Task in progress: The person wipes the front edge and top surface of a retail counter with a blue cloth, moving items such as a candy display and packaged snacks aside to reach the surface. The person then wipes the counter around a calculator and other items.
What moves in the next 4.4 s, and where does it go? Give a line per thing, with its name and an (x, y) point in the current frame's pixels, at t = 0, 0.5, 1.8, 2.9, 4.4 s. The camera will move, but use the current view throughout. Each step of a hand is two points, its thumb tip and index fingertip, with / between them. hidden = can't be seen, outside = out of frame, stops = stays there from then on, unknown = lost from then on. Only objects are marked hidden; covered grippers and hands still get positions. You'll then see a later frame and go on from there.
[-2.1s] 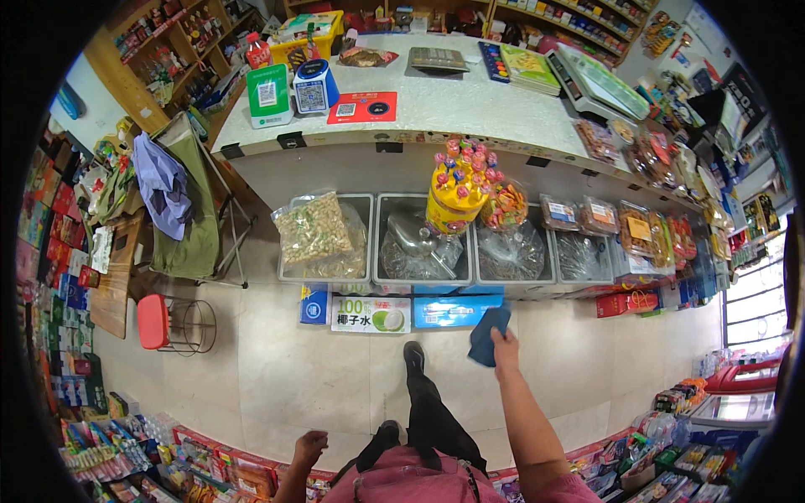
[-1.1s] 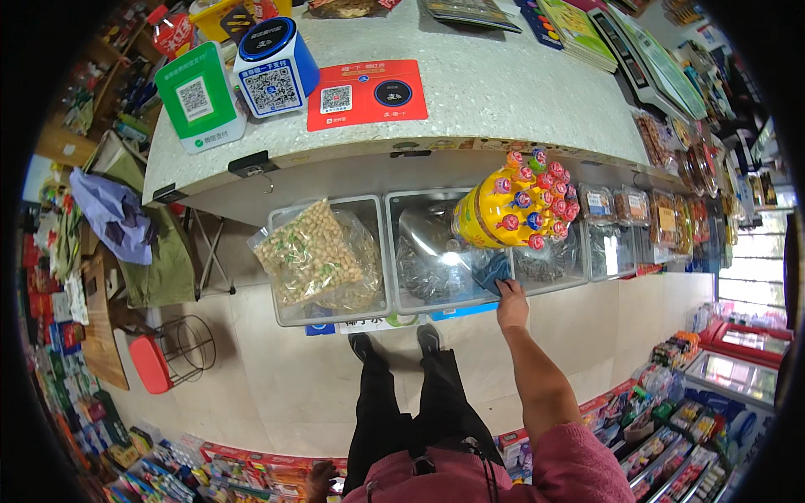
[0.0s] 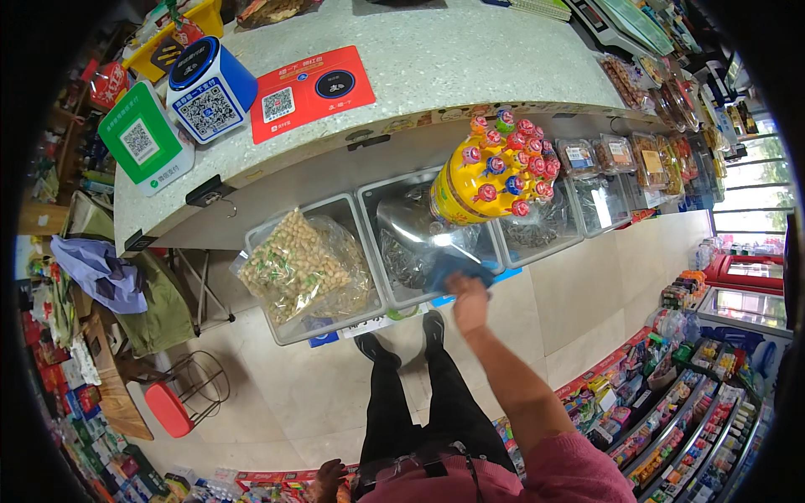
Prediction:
blue cleaning cloth: (460, 273) (440, 283) (477, 271) (445, 300) (503, 232)
left hand: (335, 469)/(334, 460) (338, 465)/(341, 458) (383, 484)/(379, 474) (379, 470)/(377, 460) (377, 478)/(371, 466)
right hand: (460, 292)/(452, 277) (440, 304)/(430, 289) (479, 285)/(470, 276) (464, 313)/(452, 299) (500, 249)/(501, 232)

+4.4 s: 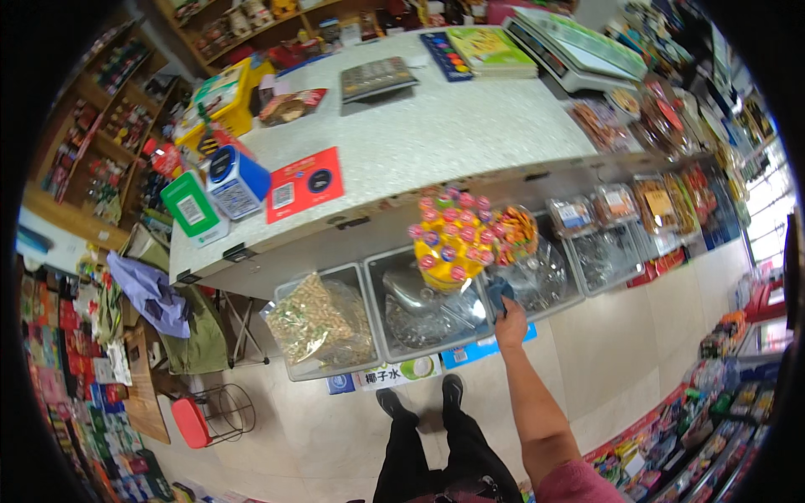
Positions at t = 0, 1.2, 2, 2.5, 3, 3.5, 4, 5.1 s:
blue cleaning cloth: (499, 297) (380, 154) (516, 126) (486, 150) (508, 147) (564, 146) (491, 138) (448, 116)
left hand: outside/(363, 501) (293, 284)/(293, 266) (333, 207)/(317, 177) (326, 208)/(312, 178) (330, 206)/(315, 175) (332, 205)/(316, 174) (339, 201)/(321, 172) (340, 201)/(321, 172)
right hand: (497, 312)/(498, 297) (353, 176)/(370, 150) (509, 136)/(502, 113) (476, 174)/(465, 145) (494, 167)/(491, 142) (564, 183)/(555, 145) (488, 171)/(468, 143) (443, 130)/(427, 110)

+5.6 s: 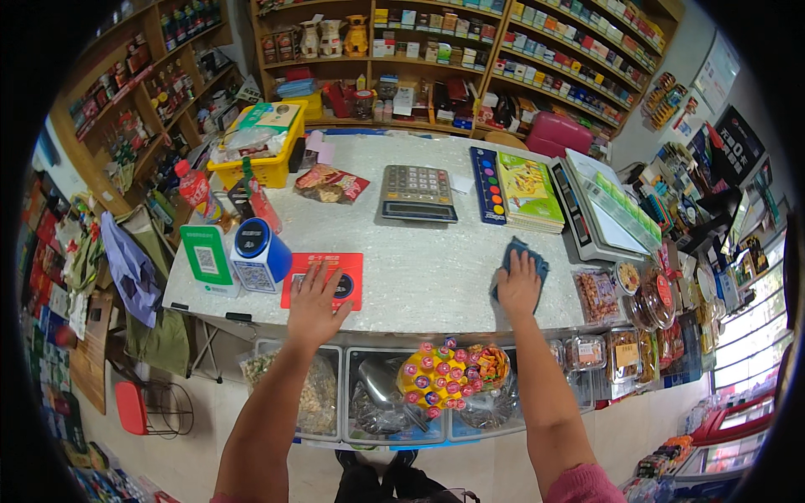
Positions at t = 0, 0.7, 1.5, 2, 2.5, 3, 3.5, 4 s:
blue cleaning cloth: (519, 273) (402, 280) (326, 281) (312, 302) (370, 297) (552, 297) (534, 313) (543, 259)
red QR payment card: (322, 280) (327, 318) (263, 439) (264, 444) (298, 462) (314, 393) (335, 276) (340, 280)
left hand: (349, 304)/(337, 269) (335, 347)/(353, 322) (264, 456)/(264, 437) (262, 455)/(263, 437) (298, 466)/(295, 445) (301, 419)/(305, 387) (340, 292)/(349, 266) (354, 312)/(350, 285)
right hand: (503, 271)/(515, 252) (391, 295)/(389, 262) (313, 287)/(322, 257) (308, 327)/(296, 293) (360, 311)/(355, 281) (535, 297)/(542, 274) (509, 334)/(512, 303) (521, 263)/(529, 242)

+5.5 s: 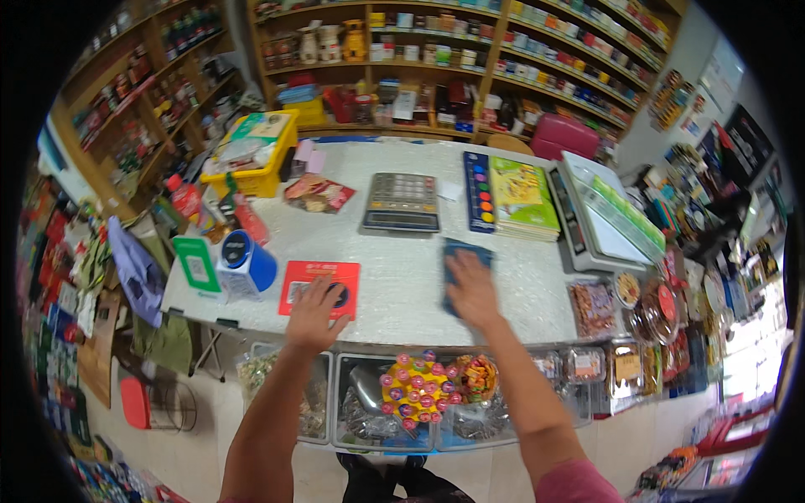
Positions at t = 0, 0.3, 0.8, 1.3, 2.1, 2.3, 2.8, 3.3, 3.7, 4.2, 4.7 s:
blue cleaning cloth: (467, 274) (426, 296) (528, 316) (528, 316) (528, 316) (528, 316) (528, 316) (558, 293) (585, 303) (594, 326) (594, 329)
purple-labelled snack packets: (594, 307) (594, 307) (596, 301) (569, 297) (563, 293) (542, 285) (440, 299) (448, 301) stops
right hand: (449, 287)/(451, 260) (413, 319)/(403, 294) (575, 306)/(583, 298) (572, 308)/(583, 305) (569, 289)/(563, 295) (550, 285)/(540, 284) (459, 305)/(472, 289) (543, 299)/(546, 280) (569, 302)/(576, 286) (584, 342)/(586, 323) (578, 342)/(581, 325)

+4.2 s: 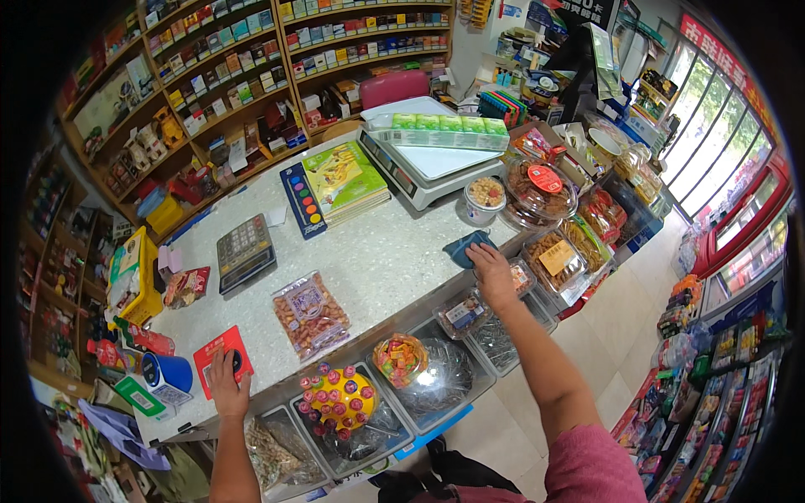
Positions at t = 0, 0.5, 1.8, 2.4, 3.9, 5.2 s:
blue cleaning cloth: (472, 250) (473, 253) (473, 248) (420, 375) (465, 266) (435, 272)
right hand: (480, 269)/(468, 250) (473, 272)/(464, 255) (473, 270)/(463, 255) (433, 362)/(424, 349) (563, 334)/(552, 318) (574, 385)/(569, 372)

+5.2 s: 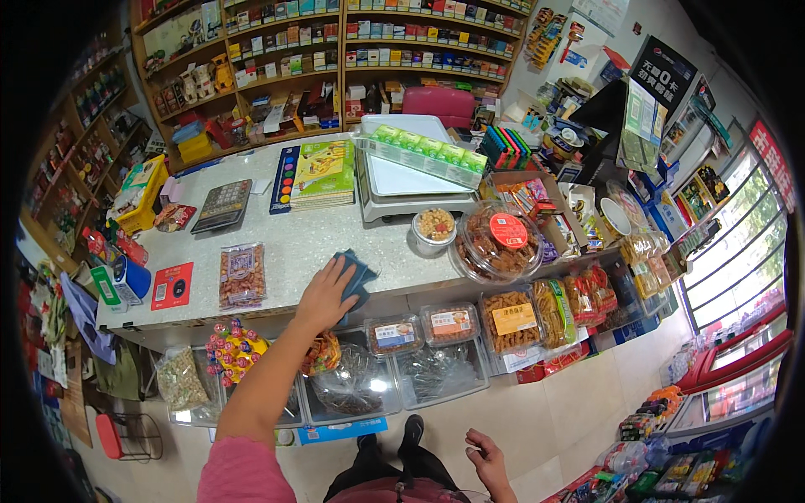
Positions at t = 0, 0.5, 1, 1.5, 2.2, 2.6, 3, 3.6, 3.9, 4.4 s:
blue cleaning cloth: (350, 282) (393, 275) (384, 275) (281, 314) (241, 302) (250, 289) (343, 279) (369, 305) (337, 310) (356, 304)
purple-labelled snack packets: (241, 275) (241, 275) (241, 275) (241, 275) (255, 263) (267, 257) (370, 247) (382, 254) (367, 258) (381, 254)
left hand: (353, 295)/(350, 265) (397, 297)/(394, 264) (380, 300)/(383, 270) (265, 312)/(264, 281) (243, 273)/(239, 283) (255, 262)/(254, 260) (344, 250)/(345, 253) (370, 269)/(369, 273) (345, 276)/(345, 277) (364, 276)/(353, 260)
right hand: (466, 451)/(468, 436) (462, 454)/(463, 440) (467, 439)/(467, 425) (438, 440)/(436, 426) (440, 447)/(441, 434) (442, 448)/(442, 435) (453, 445)/(453, 433) (471, 439)/(471, 427) (472, 443)/(472, 432) (472, 444)/(471, 434)

